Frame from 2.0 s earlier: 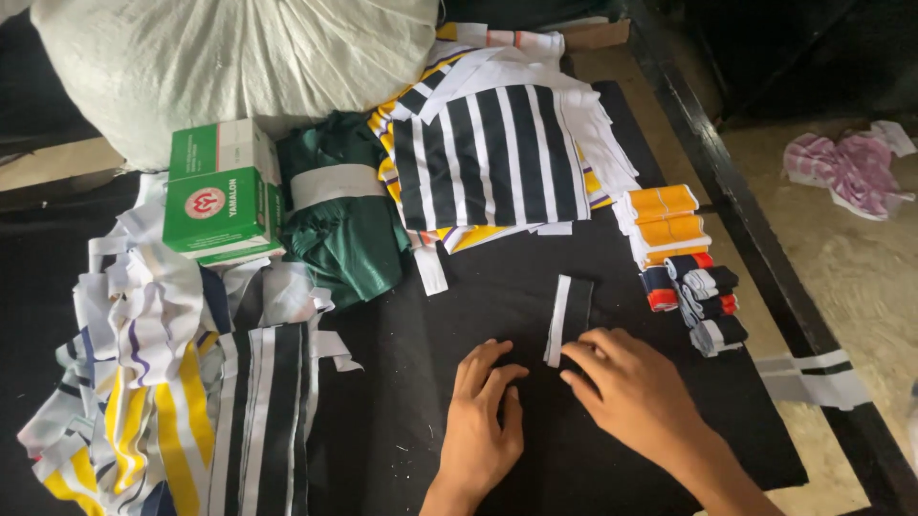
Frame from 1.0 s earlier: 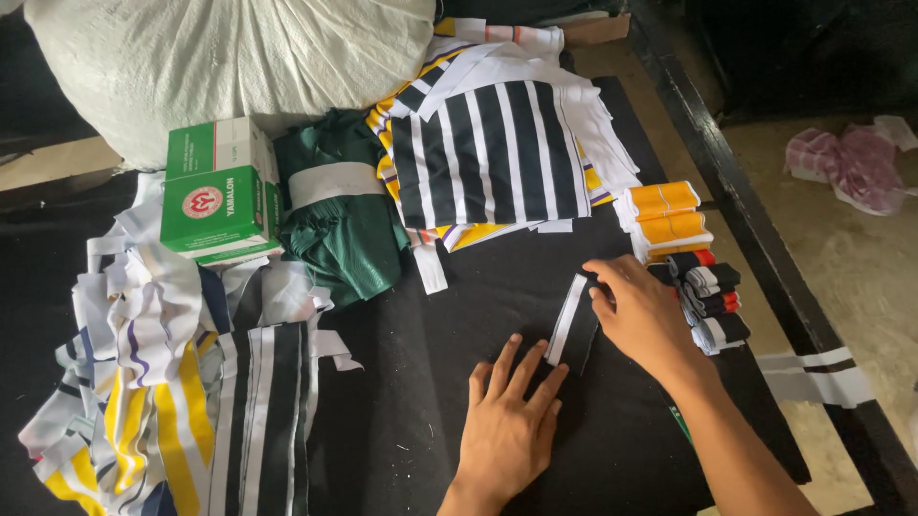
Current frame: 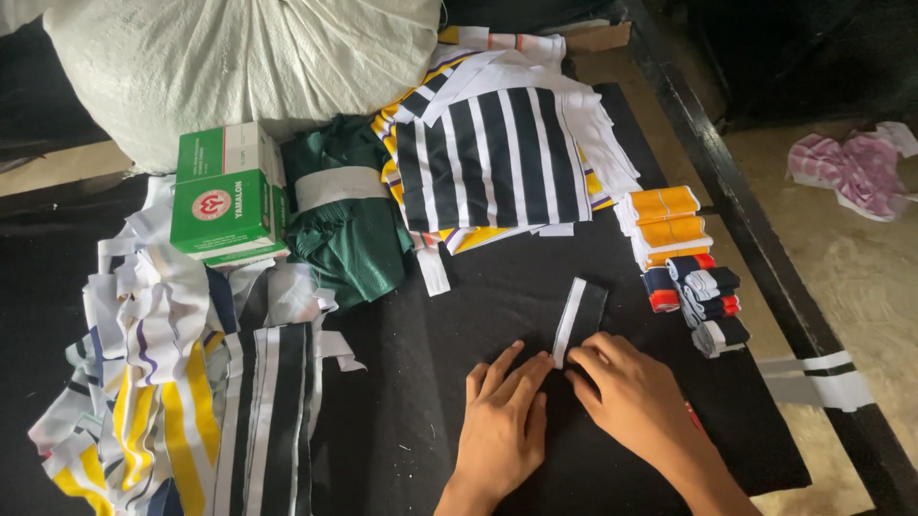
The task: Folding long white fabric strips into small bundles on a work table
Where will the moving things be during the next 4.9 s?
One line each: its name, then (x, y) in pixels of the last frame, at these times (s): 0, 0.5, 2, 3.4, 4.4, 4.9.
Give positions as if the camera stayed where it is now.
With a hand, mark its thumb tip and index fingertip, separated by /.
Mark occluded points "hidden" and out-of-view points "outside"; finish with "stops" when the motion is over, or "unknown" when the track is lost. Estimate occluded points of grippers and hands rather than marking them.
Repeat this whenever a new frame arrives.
black and white fabric strip: (579, 321) (563, 401) (557, 384) (548, 391) (549, 396) (632, 338)
left hand: (539, 396)/(551, 362) (521, 387)/(529, 359) (527, 395)/(532, 366) (535, 397)/(537, 381) (540, 408)/(535, 393) (535, 399)/(527, 370)
right hand: (572, 377)/(575, 365) (584, 406)/(585, 405) (550, 415)/(548, 404) (555, 405)/(553, 403) (553, 406)/(550, 395) (646, 355)/(654, 316)

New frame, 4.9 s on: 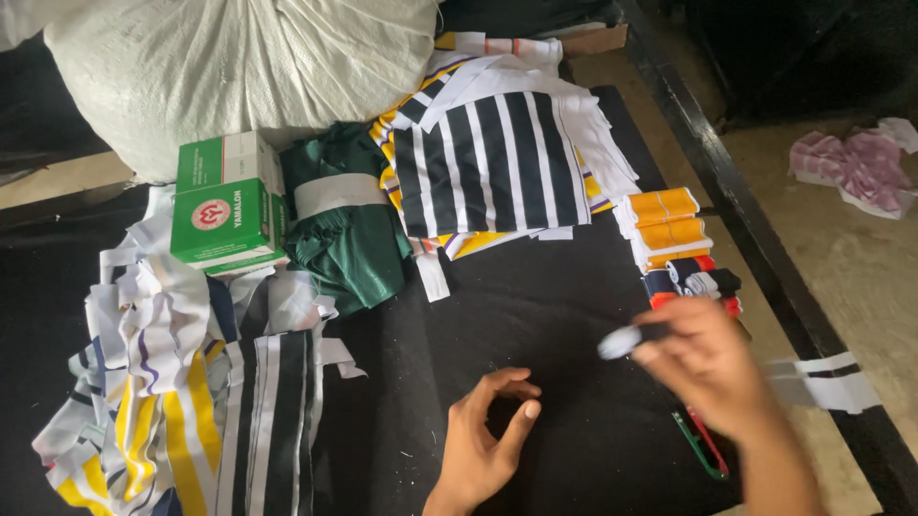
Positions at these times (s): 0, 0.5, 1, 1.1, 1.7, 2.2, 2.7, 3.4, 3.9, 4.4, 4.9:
black and white fabric strip: (631, 340) (727, 319) (721, 322) (729, 321) stops
black and white fabric strip: hidden hidden hidden hidden hidden hidden hidden (434, 421) (624, 412) (567, 405) (551, 342)
left hand: (536, 402)/(527, 373) (542, 403)/(538, 378) (536, 400)/(536, 378) (535, 400)/(536, 377) (535, 402)/(535, 381) (407, 369)/(428, 353) (278, 382)/(277, 365) (546, 422)/(554, 404) outside/(699, 456) (540, 426)/(567, 412) (555, 411)/(558, 406)
right hand: (647, 356)/(654, 317) (751, 327)/(737, 316) (741, 328)/(726, 315) (738, 327)/(724, 317) (759, 330)/(735, 318) (617, 372)/(596, 362) (589, 380)/(570, 374) (540, 478)/(544, 443) unknown

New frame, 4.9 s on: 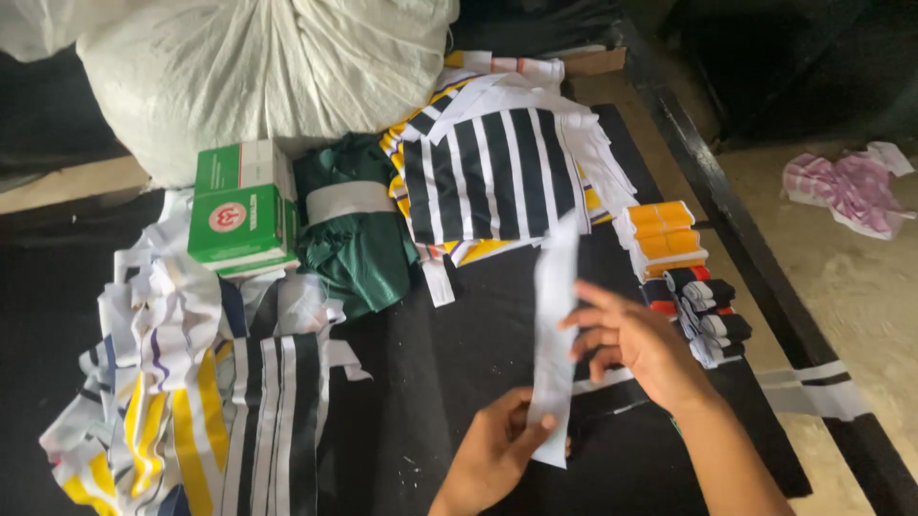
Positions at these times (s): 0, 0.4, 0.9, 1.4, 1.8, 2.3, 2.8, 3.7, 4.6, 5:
black and white fabric strip: (554, 351) (538, 354) (528, 371) (525, 377) (520, 378) (511, 373) (531, 374) (533, 377) (543, 380) (542, 379)
left hand: (557, 418)/(559, 414) (536, 408)/(515, 360) (519, 396)/(516, 346) (523, 393)/(504, 336) (512, 387)/(492, 330) (512, 385)/(489, 330) (529, 393)/(515, 336) (553, 426)/(556, 450) (539, 476)/(518, 475) (521, 503)/(533, 418)
right hand: (611, 320)/(579, 293) (564, 395)/(566, 407) (551, 491)/(563, 501) outside (564, 510)/(574, 483) outside outside (588, 460)/(608, 449) (557, 384)/(549, 363) (553, 383)/(543, 354)

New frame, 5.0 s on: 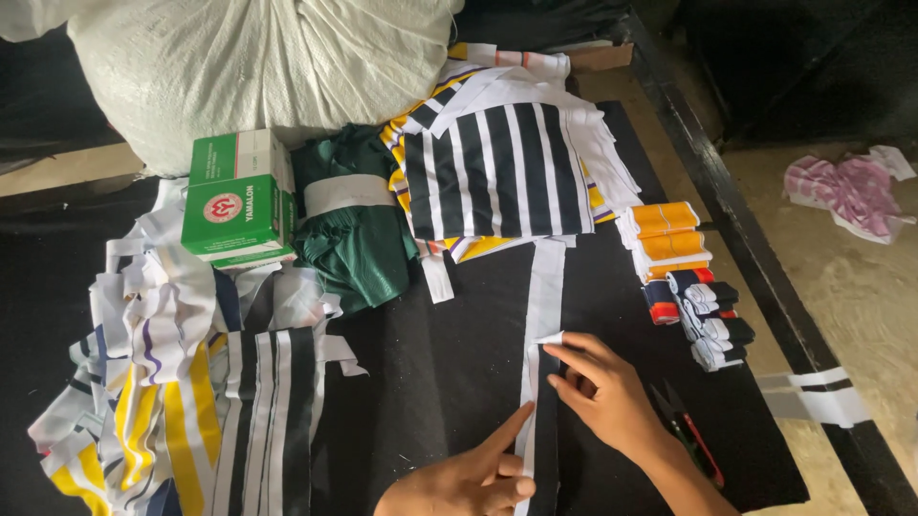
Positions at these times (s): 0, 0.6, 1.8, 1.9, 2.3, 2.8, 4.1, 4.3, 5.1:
black and white fabric strip: (542, 376) (542, 374) (542, 376) (541, 376) (542, 373) (546, 350) (544, 344) (544, 358) (554, 359)
left hand: (519, 501)/(532, 415) (520, 469)/(559, 461) (508, 429)/(526, 406) (500, 418)/(510, 395) (490, 413)/(526, 395) (492, 417)/(524, 398) (525, 412)/(525, 412) (522, 412)/(529, 404) (528, 406)/(529, 398)
right hand: (553, 380)/(543, 350) (553, 373)/(546, 341) (535, 509)/(546, 508) (537, 511)/(541, 510) (524, 506)/outside (558, 382)/(550, 365) (538, 425)/(543, 414) (539, 438)/(541, 432) (570, 351)/(569, 342)

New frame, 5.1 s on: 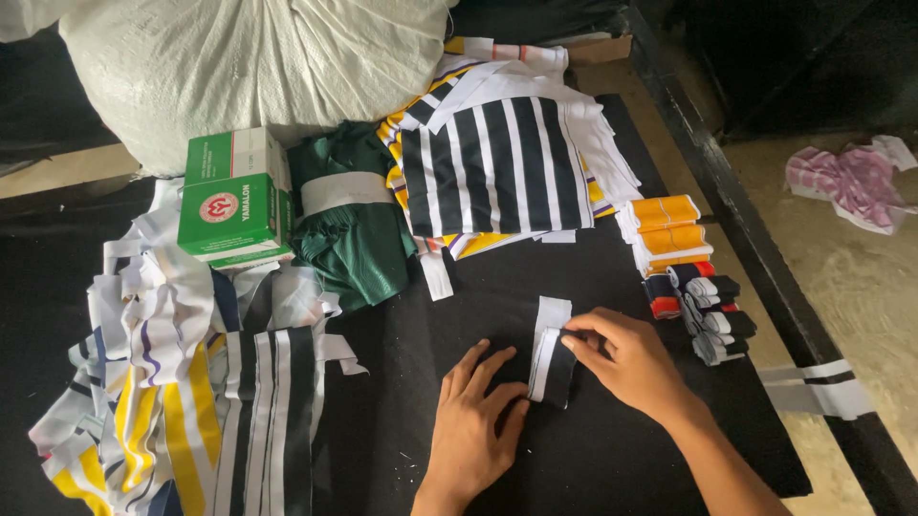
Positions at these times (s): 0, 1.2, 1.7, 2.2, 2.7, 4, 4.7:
black and white fabric strip: (551, 355) (550, 348) (543, 372) (547, 363) (550, 354) (553, 374) (550, 375)
left hand: (525, 403)/(526, 395) (519, 399)/(524, 392) (514, 397)/(524, 372) (524, 400)/(527, 386) (523, 390)/(524, 360) (520, 406)/(522, 373) (531, 415)/(536, 406)
right hand: (567, 347)/(566, 338) (545, 408)/(549, 399) (545, 420)/(550, 421) (560, 341)/(556, 336) (559, 333)/(554, 308) (572, 359)/(564, 356) (572, 363)/(574, 360)

